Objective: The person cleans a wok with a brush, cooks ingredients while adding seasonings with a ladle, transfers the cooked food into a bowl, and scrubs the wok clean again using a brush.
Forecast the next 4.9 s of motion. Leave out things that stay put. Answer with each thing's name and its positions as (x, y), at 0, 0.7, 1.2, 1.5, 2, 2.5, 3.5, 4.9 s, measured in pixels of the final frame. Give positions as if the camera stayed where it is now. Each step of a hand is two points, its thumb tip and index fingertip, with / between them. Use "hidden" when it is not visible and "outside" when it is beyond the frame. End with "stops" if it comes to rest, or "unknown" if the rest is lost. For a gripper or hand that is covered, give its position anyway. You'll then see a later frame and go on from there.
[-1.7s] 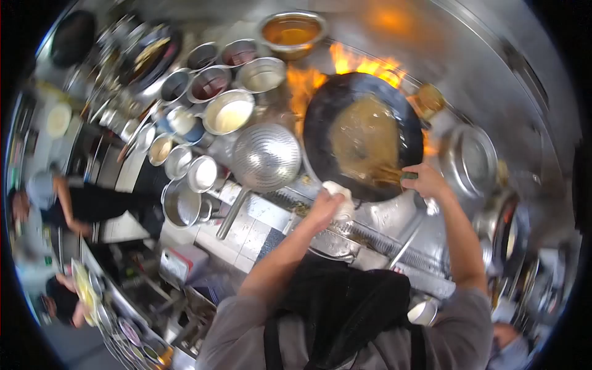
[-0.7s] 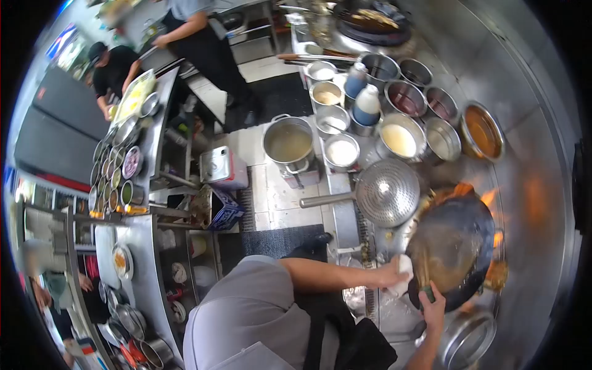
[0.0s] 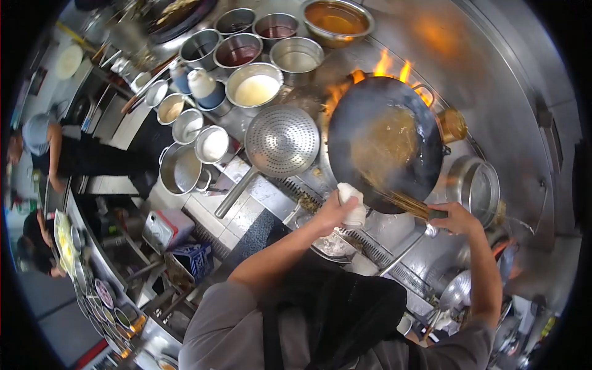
large black wok: (385, 145) (392, 136) (392, 138) (399, 142) (404, 147) (402, 145) (401, 144) (405, 169)
bamboo wok brush: (413, 205) (360, 107) (406, 197) (389, 142) (380, 114) (380, 105) (407, 159) (385, 269)
right hand: (432, 224)/(428, 208) (358, 107)/(357, 111) (415, 216)/(417, 197) (388, 168)/(396, 154) (370, 128)/(381, 126) (368, 105)/(370, 110) (390, 167)/(400, 155) (378, 287)/(397, 278)

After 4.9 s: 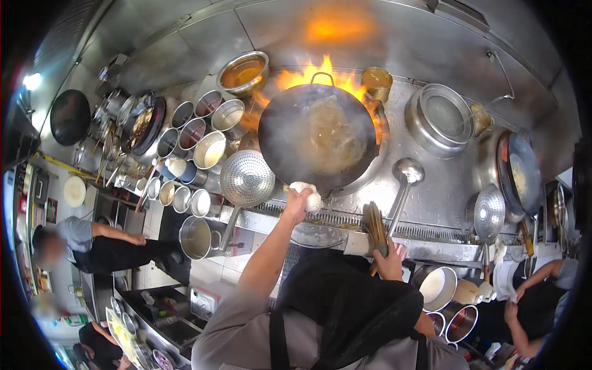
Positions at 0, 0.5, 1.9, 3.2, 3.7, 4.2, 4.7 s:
large black wok: (318, 138) (326, 136) (304, 135) (303, 136) (302, 144) stops
bamboo wok brush: (376, 229) (351, 144) (393, 131) (293, 128) hidden hidden hidden
white cloth: (307, 195) (323, 204) (304, 185) (303, 184) (249, 207) (252, 219) (237, 242)
left hand: (311, 190)/(311, 186) (323, 197)/(309, 190) (305, 181)/(294, 181) (302, 178)/(295, 182) (260, 211)/(247, 208) (258, 226)/(249, 213) (244, 250)/(225, 240)
right hand: (379, 249)/(393, 232) (355, 159)/(359, 152) (380, 162)/(403, 140) (298, 151)/(304, 137) (320, 159)/(319, 145) (284, 216)/(283, 201) (276, 250)/(274, 236)

